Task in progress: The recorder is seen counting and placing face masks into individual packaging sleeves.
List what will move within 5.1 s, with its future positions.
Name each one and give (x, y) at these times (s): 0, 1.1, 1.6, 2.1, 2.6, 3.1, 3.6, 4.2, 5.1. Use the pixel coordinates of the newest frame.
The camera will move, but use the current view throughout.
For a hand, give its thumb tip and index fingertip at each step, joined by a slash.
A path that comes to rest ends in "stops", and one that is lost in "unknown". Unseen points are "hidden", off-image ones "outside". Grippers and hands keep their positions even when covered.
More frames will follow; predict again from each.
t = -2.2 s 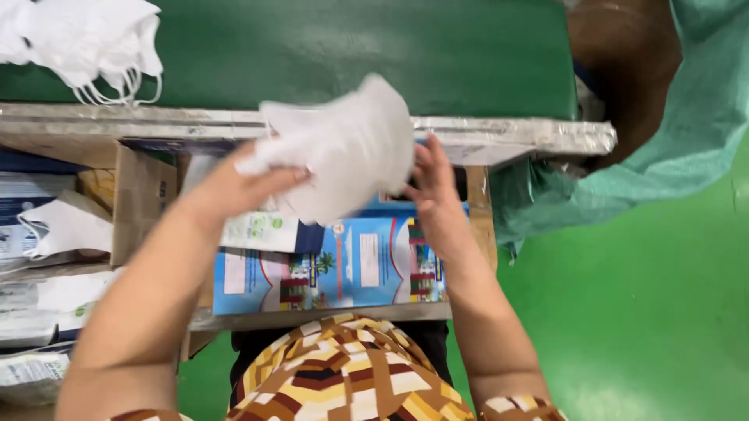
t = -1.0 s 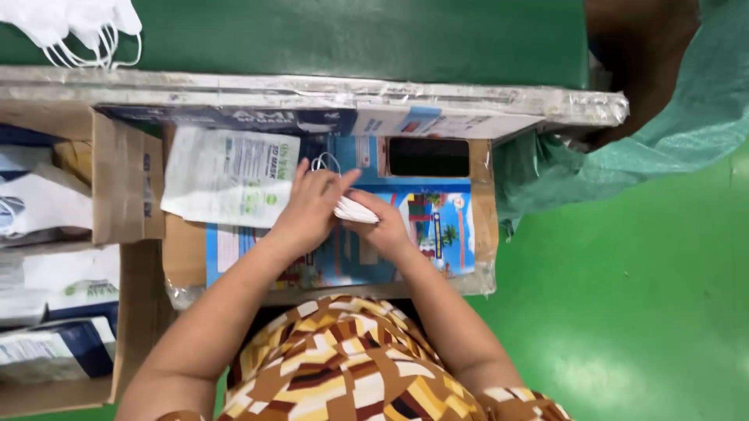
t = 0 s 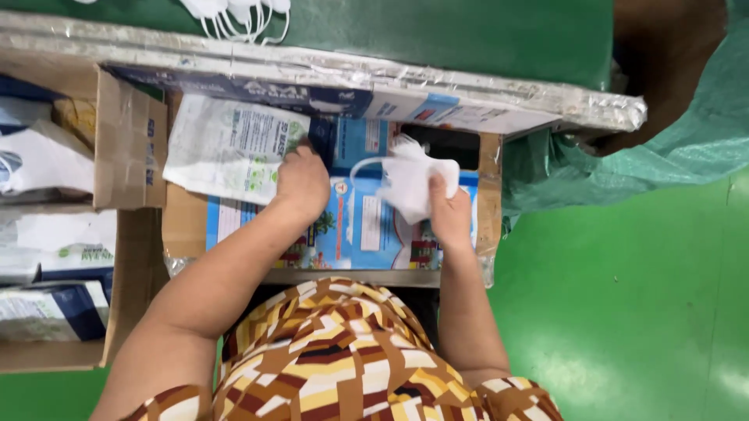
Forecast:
stack of white face masks: (415, 185) (358, 185) hidden hidden hidden hidden hidden hidden hidden
stack of white face masks: (240, 11) (240, 11) (240, 11) (240, 11) (240, 11) outside (388, 178) (386, 208) (394, 185)
white and navy mask pouch: (243, 150) (311, 181) (313, 203) (322, 248) (377, 151) (614, 2) (614, 2) hidden hidden
left hand: (315, 174)/(307, 166) (334, 181)/(329, 170) (317, 167)/(313, 169) (342, 219)/(343, 207) (307, 105)/(298, 87) outside (346, 206)/(339, 137) (361, 220)/(382, 177) (320, 166)/(312, 163)
right hand: (435, 178)/(425, 178) (347, 208)/(339, 200) (342, 222)/(350, 190) (354, 214)/(353, 207) (411, 179)/(406, 176) (413, 185)/(404, 169) (390, 202)/(406, 171) (368, 219)/(369, 197) (402, 207)/(404, 189)

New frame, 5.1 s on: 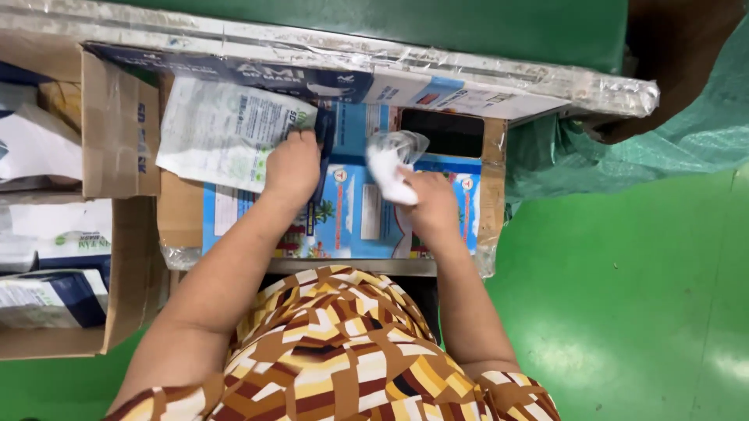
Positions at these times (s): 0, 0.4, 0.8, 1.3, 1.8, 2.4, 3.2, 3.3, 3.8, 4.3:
stack of white face masks: (392, 170) (349, 187) (370, 177) hidden hidden hidden hidden hidden hidden hidden
stack of white face masks: outside outside outside outside outside outside (363, 193) (368, 199) (375, 184) (438, 186)
white and navy mask pouch: (240, 136) (317, 140) (307, 165) (328, 190) (313, 234) (593, 32) stops
left hand: (317, 147)/(308, 145) (333, 176)/(321, 171) (344, 176)/(335, 174) (326, 156)/(321, 157) (347, 194)/(343, 186) outside (350, 217)/(366, 144) (356, 229)/(378, 150) (352, 201)/(376, 161) (327, 176)/(324, 163)
right hand: (401, 191)/(404, 173) (353, 195)/(359, 168) (355, 193)/(350, 182) (352, 213)/(349, 187) (362, 198)/(362, 193) (418, 171)/(407, 163) (357, 205)/(380, 156) (355, 206)/(371, 159) (366, 200)/(368, 181) (453, 179)/(450, 178)

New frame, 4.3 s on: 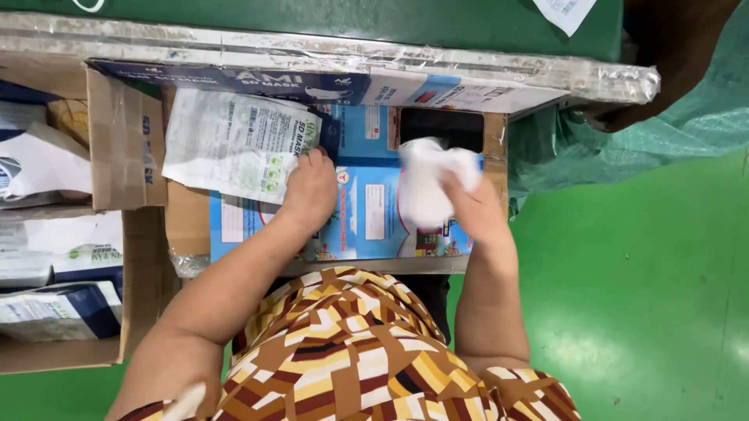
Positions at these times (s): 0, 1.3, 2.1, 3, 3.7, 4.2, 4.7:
stack of white face masks: (435, 181) (508, 221) (368, 204) (362, 205) (361, 208) (360, 211) (361, 216)
left hand: (326, 176)/(322, 164) (324, 171)/(323, 155) (326, 168)/(365, 163) (309, 162)/(339, 157) (317, 164)/(350, 162) (320, 166)/(349, 168) (313, 171)/(321, 150)
right hand: (450, 174)/(448, 172) (439, 182)/(445, 185) (380, 230)/(360, 209) (374, 231)/(355, 211) (374, 232)/(357, 212) (370, 234)/(354, 215) (372, 235)/(356, 221)

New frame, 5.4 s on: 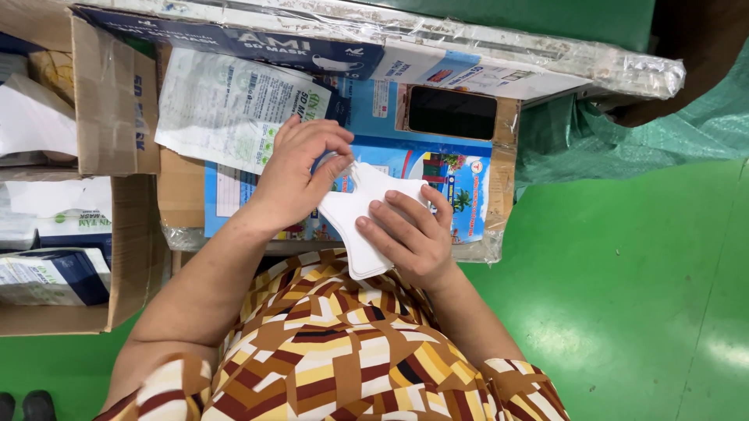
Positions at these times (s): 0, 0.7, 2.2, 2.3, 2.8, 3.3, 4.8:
stack of white face masks: (369, 215) (365, 214) (397, 203) (397, 201) (404, 196) (410, 184) (411, 179)
left hand: (348, 163)/(347, 154) (346, 163)/(345, 163) (359, 191)/(359, 169) (358, 194)/(356, 176) (368, 217)/(367, 202) (349, 194)/(343, 147) (373, 224)/(381, 199)
right hand: (370, 231)/(361, 221) (373, 229)/(359, 217) (402, 215)/(401, 192) (405, 212)/(404, 190) (413, 208)/(408, 183) (424, 187)/(414, 163) (426, 182)/(415, 160)

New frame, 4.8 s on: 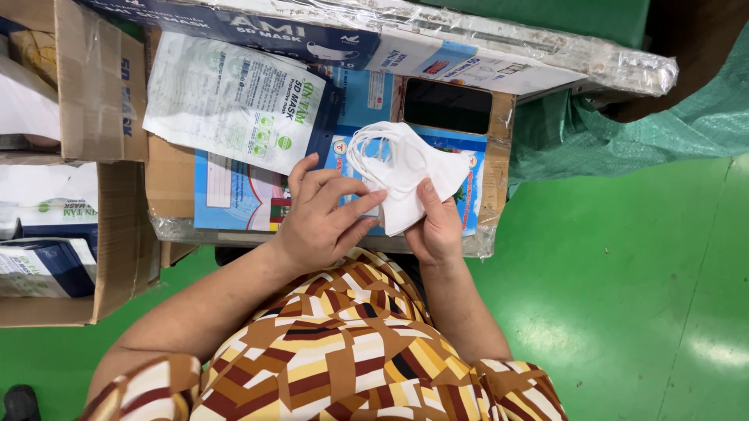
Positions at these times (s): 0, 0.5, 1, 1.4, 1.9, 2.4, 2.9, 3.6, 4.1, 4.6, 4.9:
stack of white face masks: (412, 175) (397, 183) (393, 177) (388, 179) (400, 171) (444, 171) (346, 201) (380, 158) hidden hidden hidden
white and navy mask pouch: (239, 103) (239, 103) (239, 103) (239, 103) (239, 103) (239, 103) (249, 100) (335, 171) (355, 181) (358, 204) (580, 61)
left hand: (373, 220)/(382, 195) (362, 186)/(354, 174) (316, 151)/(327, 148) (315, 153)/(324, 150) (360, 248)/(350, 235) (325, 141)/(325, 118) (332, 131)/(320, 129) (359, 146)/(355, 135) (367, 149)/(360, 141) (381, 172)/(382, 163) (479, 2)/outside
right hand: (426, 179)/(415, 156) (405, 189)/(400, 165) (410, 183)/(401, 162) (401, 192)/(399, 169) (413, 184)/(410, 163) (448, 175)/(449, 160) (370, 197)/(372, 169) (367, 196)/(360, 184) (373, 197)/(378, 175) (389, 185)/(386, 179) (540, 137)/(521, 124)

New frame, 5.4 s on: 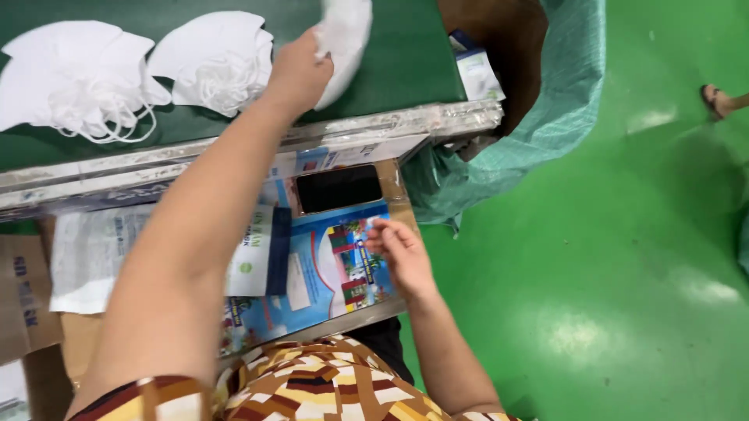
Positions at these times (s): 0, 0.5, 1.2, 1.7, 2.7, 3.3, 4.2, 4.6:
stack of white face masks: (343, 42) (320, 246) (304, 269) (313, 288) (292, 280) (318, 267) hidden hidden
white and navy mask pouch: (248, 251) (248, 251) (248, 251) (248, 251) (231, 257) (262, 309) (282, 314) (417, 132)
left hand: (328, 65)/(332, 37) (266, 276)/(244, 212) (286, 289)/(296, 247) (297, 299)/(306, 252) (287, 275)/(275, 262) (281, 269)/(278, 264) (304, 286)/(301, 277) unknown
right hand: (386, 231)/(376, 223) (332, 271)/(336, 241) (314, 292)/(318, 256) (303, 297)/(307, 269) (301, 293)/(305, 269) (304, 302)/(295, 288) (317, 280)/(314, 276) (425, 213)/(412, 189)

